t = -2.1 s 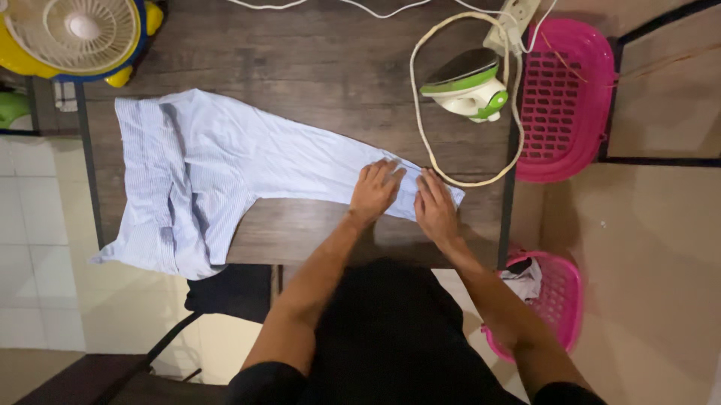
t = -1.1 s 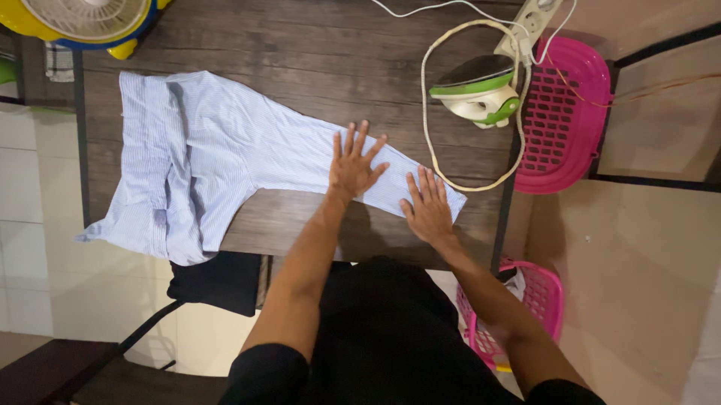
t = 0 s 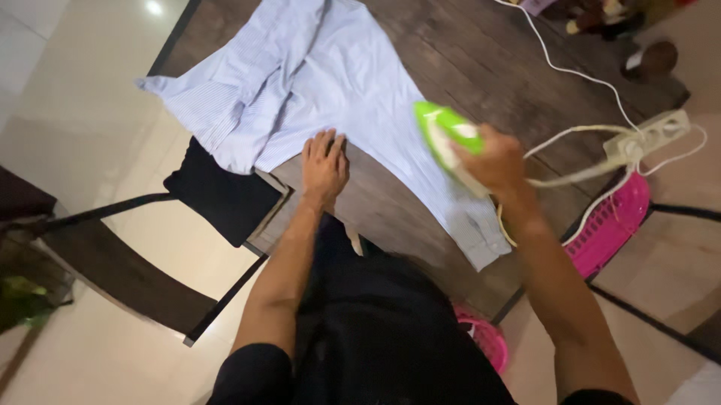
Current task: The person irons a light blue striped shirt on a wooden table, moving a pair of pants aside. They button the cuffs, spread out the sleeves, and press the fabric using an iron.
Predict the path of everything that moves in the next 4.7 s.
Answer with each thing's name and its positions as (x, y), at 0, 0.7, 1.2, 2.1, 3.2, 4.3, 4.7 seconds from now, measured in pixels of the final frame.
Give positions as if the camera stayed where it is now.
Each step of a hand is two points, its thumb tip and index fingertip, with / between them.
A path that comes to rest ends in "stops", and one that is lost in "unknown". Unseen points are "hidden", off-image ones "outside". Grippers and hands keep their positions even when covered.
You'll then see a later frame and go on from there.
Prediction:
light blue striped shirt: (321, 90) (297, 99) (295, 95) (301, 89) (303, 83) (293, 91) (297, 86)
green and white iron: (453, 144) (385, 145) (387, 140) (412, 127) (391, 122) (384, 96) (385, 113)
left hand: (342, 153)/(342, 136) (337, 162)/(339, 143) (336, 162)/(337, 145) (337, 144)/(327, 140) (341, 121)/(345, 82) (333, 150)/(328, 76) (329, 152)/(327, 77)
right hand: (450, 142)/(474, 136) (372, 158)/(397, 145) (372, 150)/(398, 137) (401, 117)/(425, 127) (385, 131)/(402, 122) (376, 91)/(400, 93) (377, 119)/(398, 112)

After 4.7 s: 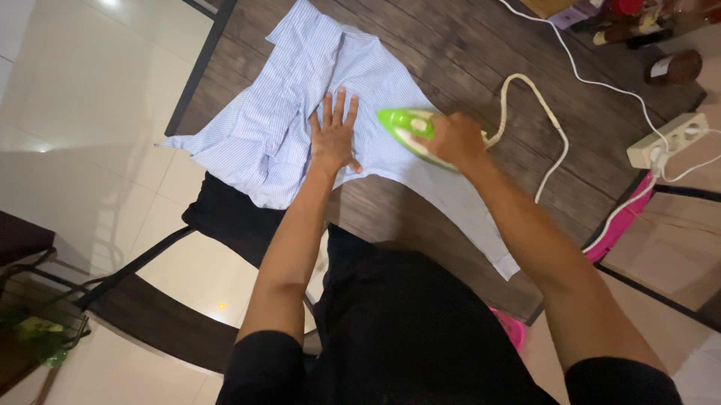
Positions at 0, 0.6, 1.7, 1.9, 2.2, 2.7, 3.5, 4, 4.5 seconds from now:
light blue striped shirt: (327, 113) (332, 113) (377, 138) (379, 141) (392, 144) (390, 158) (398, 163) (403, 154) (428, 165)
green and white iron: (420, 134) (438, 171) (484, 237) (494, 253) (492, 267) (510, 230) (534, 238) (549, 263) (628, 292)
left hand: (358, 173)/(353, 96) (358, 171)/(355, 93) (392, 186)/(395, 159) (388, 184)/(396, 158) (393, 186)/(398, 162) (455, 236)/(452, 231) (450, 221)/(433, 199) (451, 220)/(434, 193) (523, 302)/(539, 296)
right hand: (413, 141)/(431, 130) (434, 179)/(450, 174) (475, 249)/(490, 243) (488, 266)/(501, 258) (494, 283)/(500, 274) (505, 235)/(519, 228) (532, 239)/(545, 229) (550, 275)/(560, 267) (632, 292)/(641, 272)

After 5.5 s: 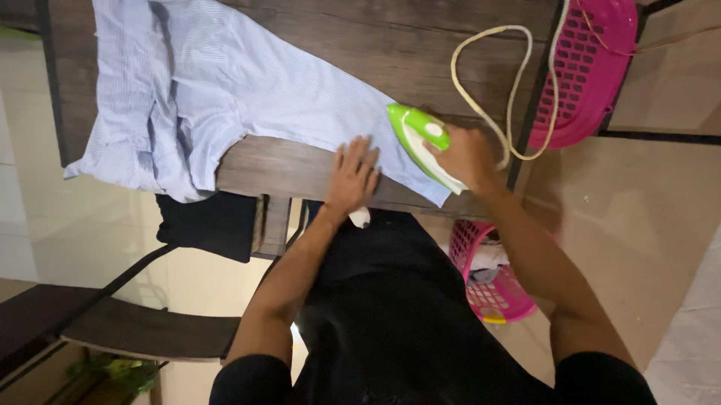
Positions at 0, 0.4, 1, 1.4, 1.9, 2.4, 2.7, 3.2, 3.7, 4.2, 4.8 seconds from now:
light blue striped shirt: (220, 101) (226, 103) (222, 100) (232, 99) (222, 101) (226, 104) (220, 108) (227, 104) (234, 104) (217, 111) (217, 105)
green and white iron: (427, 144) (410, 144) (403, 144) (422, 178) (421, 179) (441, 196) (413, 180) (462, 206) (503, 219) (429, 157) (438, 142)
left hand: (380, 173)/(380, 150) (331, 144)/(314, 117) (318, 136)/(307, 117) (311, 133)/(298, 111) (305, 136)/(294, 114) (296, 135)/(289, 111) (295, 136)/(287, 112) (294, 134)/(284, 109) (300, 134)/(285, 110) (323, 138)/(306, 112) (322, 138)/(305, 109)
right hand: (425, 144)/(440, 133) (410, 149)/(423, 134) (406, 153)/(418, 139) (417, 188)/(433, 180) (417, 186)/(434, 179) (441, 209)/(451, 197) (413, 191)/(425, 183) (460, 211)/(476, 208) (504, 228)/(518, 218) (424, 163)/(442, 154) (439, 147)/(443, 138)

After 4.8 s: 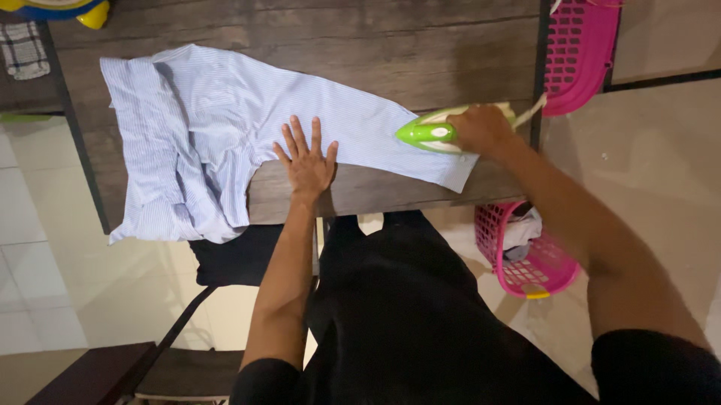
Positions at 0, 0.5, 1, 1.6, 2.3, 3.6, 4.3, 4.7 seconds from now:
light blue striped shirt: (231, 129) (228, 132) (233, 138) (237, 139) (230, 143) (204, 148) (191, 159) (184, 154)
green and white iron: (448, 130) (449, 125) (445, 121) (436, 118) (382, 110) (284, 128) (266, 146) (258, 139)
left hand: (334, 146)/(314, 120) (335, 146)/(315, 121) (337, 149)/(316, 123) (339, 149)/(317, 122) (278, 135)/(270, 123) (249, 178)/(235, 158) (229, 175)/(225, 175) (228, 179)/(216, 162)
right hand: (450, 135)/(453, 126) (465, 139)/(452, 133) (459, 133)/(456, 127) (448, 130)/(448, 119) (379, 114)/(387, 93) (282, 135)/(294, 117) (264, 155)/(274, 136) (253, 146)/(269, 129)

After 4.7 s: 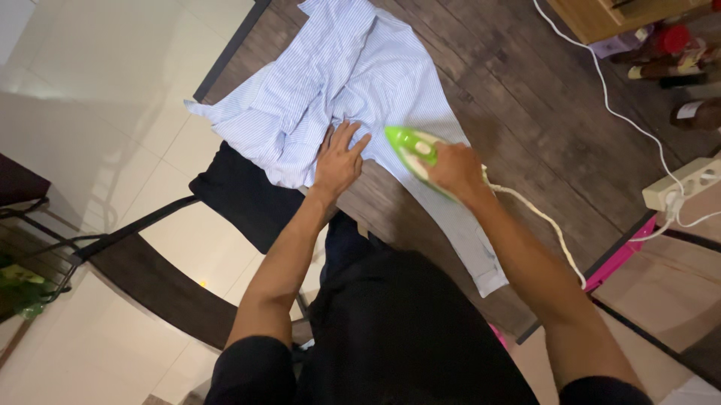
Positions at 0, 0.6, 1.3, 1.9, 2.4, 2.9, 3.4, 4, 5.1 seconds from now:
green and white iron: (422, 158) (429, 139) (432, 111) (416, 118) (416, 120) (438, 91) (496, 77) (595, 96) (590, 117)
left hand: (359, 155)/(369, 137) (376, 152)/(372, 124) (372, 149)/(364, 113) (373, 151)/(357, 108) (371, 151)/(353, 105) (368, 151)/(350, 105) (365, 148)/(347, 102) (388, 138)/(381, 104) (421, 98)/(429, 69)
right hand: (418, 161)/(436, 159) (428, 144)/(442, 137) (429, 110)/(451, 106) (412, 121)/(432, 118) (416, 127)/(428, 118) (431, 89)/(453, 87) (485, 79)/(500, 81) (579, 99)/(581, 97) (477, 244)/(493, 231)

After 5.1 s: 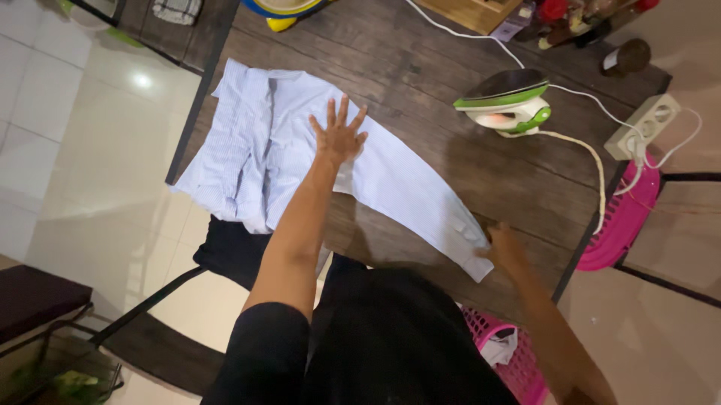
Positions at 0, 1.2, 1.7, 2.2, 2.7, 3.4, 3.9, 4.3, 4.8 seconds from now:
light blue striped shirt: (304, 158) (311, 157) (308, 156) (290, 179) (303, 194) (336, 182) (317, 191) (311, 193) (318, 191)
left hand: (366, 134)/(365, 108) (237, 151)/(201, 153) (220, 163)/(213, 166) (268, 176)/(269, 167) (310, 168)/(311, 165) (291, 213)/(274, 203) (333, 255)/(320, 215) (316, 234)/(303, 221) (265, 227)/(256, 219)
right hand: (474, 252)/(487, 236) (508, 236)/(511, 219) (508, 222)/(515, 210) (356, 203)/(348, 198) (325, 196)/(318, 177) (394, 158)/(380, 150) (357, 202)/(347, 174) (346, 192)/(340, 166) (327, 250)/(312, 221)

